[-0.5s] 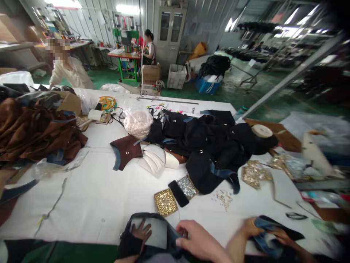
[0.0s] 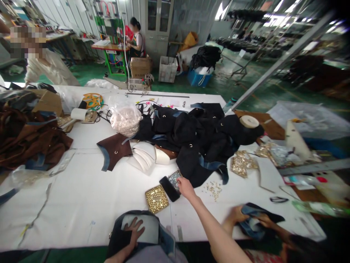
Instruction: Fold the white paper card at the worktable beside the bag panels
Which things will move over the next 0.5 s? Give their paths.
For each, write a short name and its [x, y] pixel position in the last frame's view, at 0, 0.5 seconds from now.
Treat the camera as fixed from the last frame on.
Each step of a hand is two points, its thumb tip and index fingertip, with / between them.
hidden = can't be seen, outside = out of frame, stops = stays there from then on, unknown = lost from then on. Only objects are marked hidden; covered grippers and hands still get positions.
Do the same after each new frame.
left hand: [139, 245]/[147, 229] [138, 254]/[145, 227]

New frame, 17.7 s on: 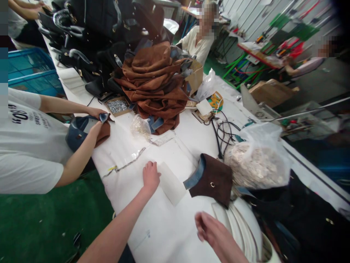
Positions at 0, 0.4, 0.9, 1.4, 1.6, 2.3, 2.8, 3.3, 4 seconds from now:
white paper card: [172, 183] [170, 185] [164, 185] [163, 187] [163, 188] [157, 188] [158, 190] [153, 187] [155, 197]
left hand: [158, 173]/[157, 165] [158, 171]/[157, 164] [167, 171]/[166, 172] [158, 172]/[158, 172] [157, 171]/[156, 171] [151, 170]/[149, 171] [151, 172]/[149, 172] [149, 174]/[146, 175] [144, 180]/[146, 181]
right hand: [195, 199]/[188, 206] [167, 172]/[171, 173] [171, 174]/[174, 177] unknown

